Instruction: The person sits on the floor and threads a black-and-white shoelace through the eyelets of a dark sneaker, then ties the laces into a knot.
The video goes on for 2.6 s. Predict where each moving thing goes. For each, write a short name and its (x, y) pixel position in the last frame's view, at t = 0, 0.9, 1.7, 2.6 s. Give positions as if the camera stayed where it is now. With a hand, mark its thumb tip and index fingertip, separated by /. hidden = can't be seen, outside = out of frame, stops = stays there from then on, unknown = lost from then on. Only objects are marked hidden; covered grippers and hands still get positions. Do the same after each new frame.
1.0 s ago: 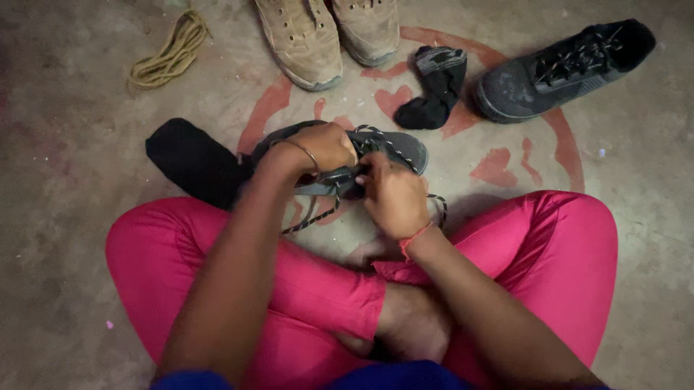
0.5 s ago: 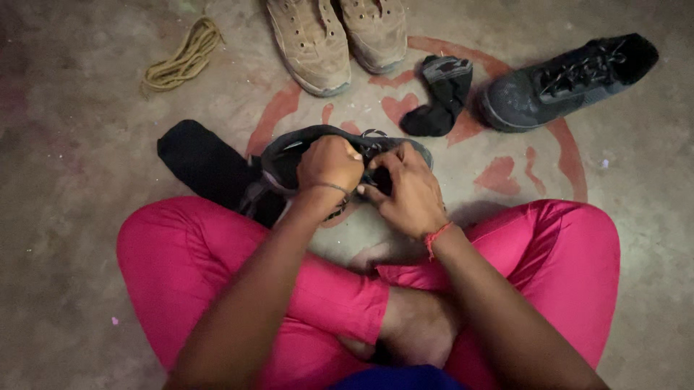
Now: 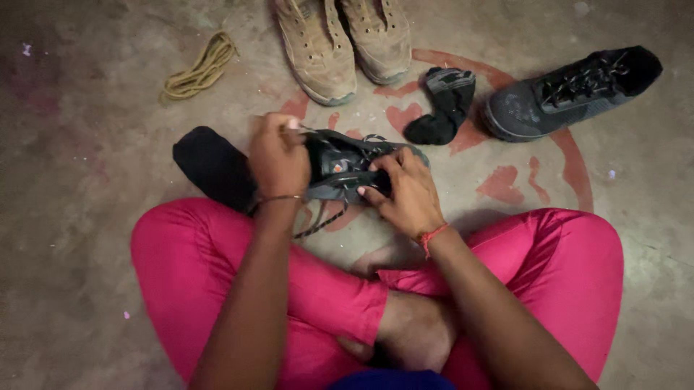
black-and-white shoelace: (345, 160) (322, 169) (331, 160) (356, 169)
dark sneaker: (349, 169) (336, 171) (336, 164) (359, 167)
left hand: (291, 124)/(293, 124) (182, 133)/(178, 125) (248, 124)/(247, 123) (281, 148)/(279, 145)
right hand: (363, 193)/(375, 166) (369, 196)/(381, 159) (369, 198)/(393, 141) (414, 197)/(420, 140)

